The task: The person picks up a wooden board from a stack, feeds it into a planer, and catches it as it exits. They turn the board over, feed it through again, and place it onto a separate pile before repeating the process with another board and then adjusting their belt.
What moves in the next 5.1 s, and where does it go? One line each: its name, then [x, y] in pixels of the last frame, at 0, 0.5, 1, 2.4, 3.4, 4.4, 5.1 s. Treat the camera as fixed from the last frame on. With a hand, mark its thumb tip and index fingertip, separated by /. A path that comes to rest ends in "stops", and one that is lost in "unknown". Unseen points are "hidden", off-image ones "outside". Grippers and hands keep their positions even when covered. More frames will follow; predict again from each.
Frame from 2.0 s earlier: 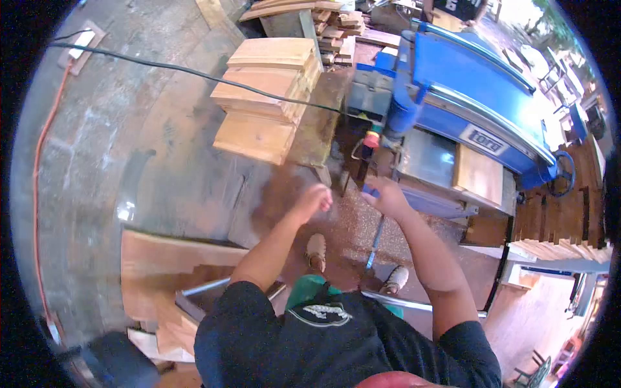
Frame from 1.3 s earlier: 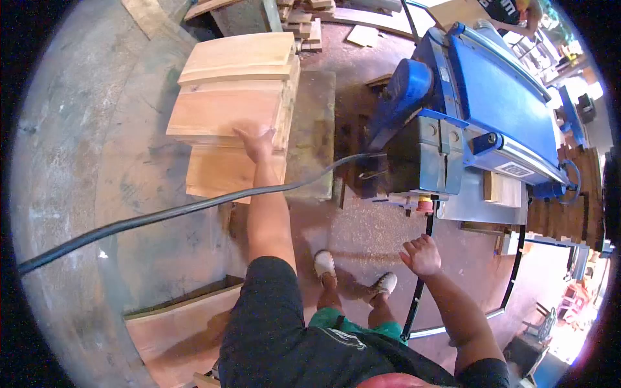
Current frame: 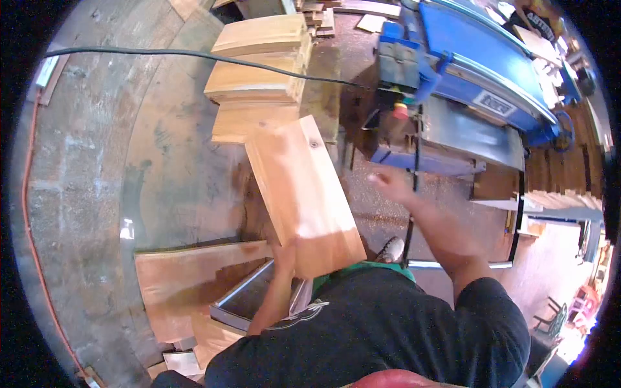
pinkish wooden board with a dark knot: [304, 197] [464, 255] [497, 243] [503, 189] [513, 208] [495, 160] [488, 150]
left hand: [294, 235]/[288, 231] [389, 273]/[376, 261] [446, 240]/[439, 234] [480, 232]/[480, 208] [490, 231]/[481, 223] [478, 191]/[474, 203] [474, 205]/[463, 213]
right hand: [371, 179]/[375, 176] [434, 262]/[432, 244] [475, 257]/[471, 250] [490, 229]/[485, 234] [495, 256]/[496, 241] [496, 199]/[494, 181] [497, 186]/[495, 167]

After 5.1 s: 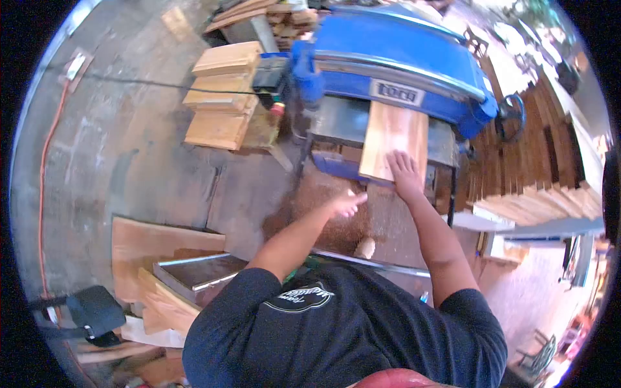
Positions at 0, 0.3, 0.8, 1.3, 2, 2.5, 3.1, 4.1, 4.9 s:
pinkish wooden board with a dark knot: [395, 142] [399, 139] [397, 123] [397, 123] [397, 123] [397, 123] [397, 123] hidden hidden
pale wooden board with a stepped edge: [227, 56] [227, 56] [227, 56] [227, 56] [225, 60] [220, 90] [212, 178] [341, 192] [400, 162]
left hand: [364, 195]/[356, 205] [285, 221]/[290, 223] [232, 190]/[237, 193] [236, 102]/[241, 105] [243, 73]/[244, 77] [211, 104]/[213, 113] [208, 214]/[209, 217] [325, 151]/[327, 146] [363, 187]/[371, 201]
right hand: [398, 177]/[392, 155] [384, 192]/[389, 167] [281, 187]/[281, 172] [280, 155]/[284, 148] [287, 154]/[289, 151] [288, 156]/[291, 155] [238, 180]/[248, 181] [358, 215]/[354, 217] [391, 210]/[397, 185]

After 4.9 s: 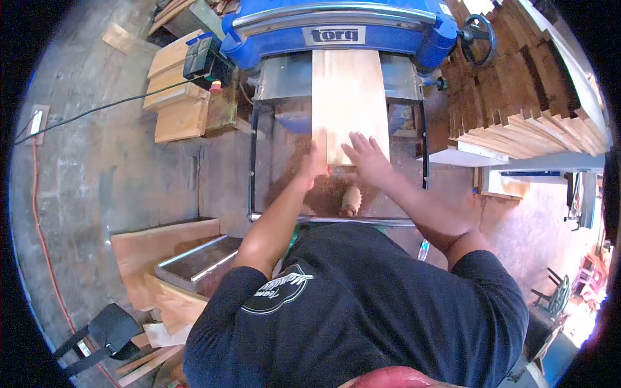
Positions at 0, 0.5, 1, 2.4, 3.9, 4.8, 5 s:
pale wooden board with a stepped edge: [349, 107] [351, 91] [346, 88] [316, 65] hidden hidden hidden
wooden board with small knots and a pale edge: [173, 54] [173, 54] [173, 54] [173, 54] [163, 83] [195, 161] [183, 157]
left hand: [316, 142]/[330, 154] [317, 117]/[331, 133] [278, 171]/[271, 168] [188, 127]/[188, 128] [160, 99]/[162, 107] [178, 182]/[188, 187] [177, 185]/[183, 184]
right hand: [350, 161]/[349, 132] [355, 144]/[346, 119] [353, 130]/[344, 109] [253, 130]/[266, 116] [255, 128]/[262, 126] [206, 163]/[216, 142] [184, 182]/[198, 169]

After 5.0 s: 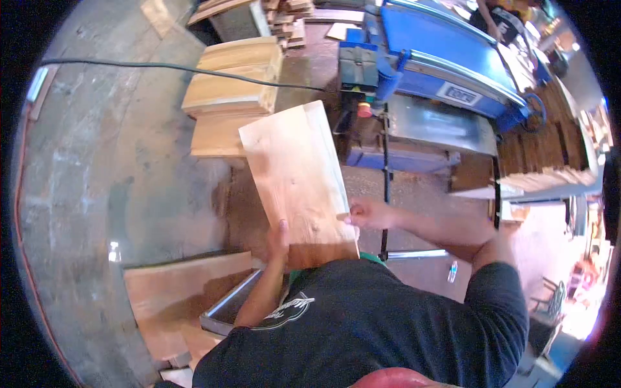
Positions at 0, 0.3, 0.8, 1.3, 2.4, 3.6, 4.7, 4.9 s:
wooden board with small knots and a pale edge: [301, 184] [362, 191] [473, 199] [482, 187] [485, 172] [458, 156] [447, 121] [447, 121]
left hand: [284, 220]/[282, 219] [319, 224]/[313, 215] [422, 216]/[408, 208] [436, 206]/[427, 200] [489, 145]/[498, 147] [457, 204]/[455, 183] [424, 176]/[422, 170] [343, 181]/[338, 179]
right hand: [345, 221]/[344, 204] [392, 185]/[389, 173] [500, 178]/[494, 172] [514, 160]/[508, 158] [490, 246]/[502, 227] [469, 179]/[461, 183] [438, 210]/[440, 216] [408, 192]/[411, 194]

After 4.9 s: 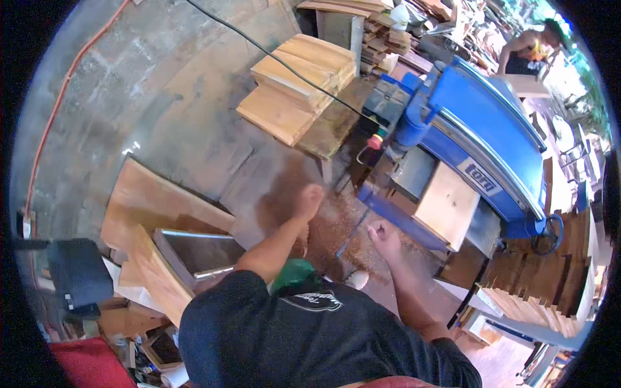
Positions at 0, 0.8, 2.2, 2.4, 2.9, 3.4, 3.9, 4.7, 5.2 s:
plain yellowish wooden board: [284, 79] [293, 73] [310, 206] [367, 232] [420, 256] [428, 254] [415, 261] [436, 245] [453, 226]
left hand: [328, 193]/[326, 190] [310, 95]/[290, 89] [275, 241]/[277, 244] [323, 255]/[317, 257] [397, 258]/[381, 256] [403, 262]/[396, 245] [389, 253]/[409, 265] [407, 251]/[407, 236] [355, 273]/[359, 263]
right hand: [374, 232]/[377, 237] [355, 196]/[356, 193] [340, 234]/[346, 219] [380, 284]/[384, 267] [416, 303]/[414, 299] [400, 324]/[421, 304] [379, 318]/[397, 300] [404, 291]/[410, 273] [433, 256]/[435, 236]

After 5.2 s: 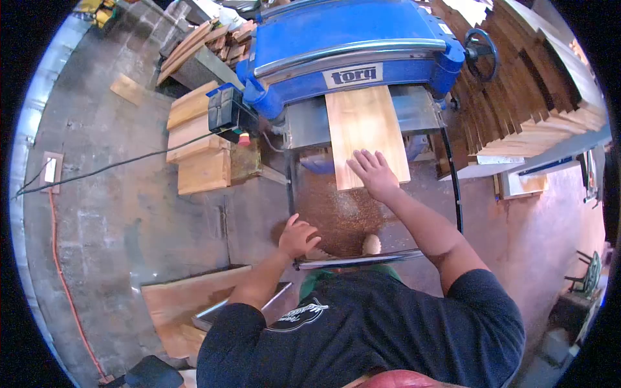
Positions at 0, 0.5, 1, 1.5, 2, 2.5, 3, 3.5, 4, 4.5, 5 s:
plain yellowish wooden board: [367, 136] [361, 130] [346, 108] [346, 108] [346, 108] [346, 108] [346, 108] [346, 108] [346, 108] hidden hidden
wooden board with dark grain streaks: [190, 105] [190, 105] [190, 105] [190, 105] [191, 109] [194, 137] [207, 186] [221, 247] [239, 245] [321, 209] [400, 190]
left hand: [317, 243]/[316, 233] [315, 235]/[311, 233] [238, 207]/[236, 204] [211, 114]/[203, 112] [208, 126]/[200, 117] [192, 156]/[193, 163] [200, 204]/[211, 204] [217, 285]/[222, 283] [224, 273]/[235, 266] [282, 249]/[296, 239] [380, 202]/[367, 186]
right hand: [367, 177]/[351, 160] [365, 164]/[346, 147] [275, 201]/[270, 191] [264, 179]/[268, 175] [269, 175]/[268, 172] [270, 178]/[269, 175] [272, 178]/[274, 177] [219, 237]/[225, 224] [266, 279]/[270, 261] [354, 277]/[359, 249] [411, 234]/[416, 210]

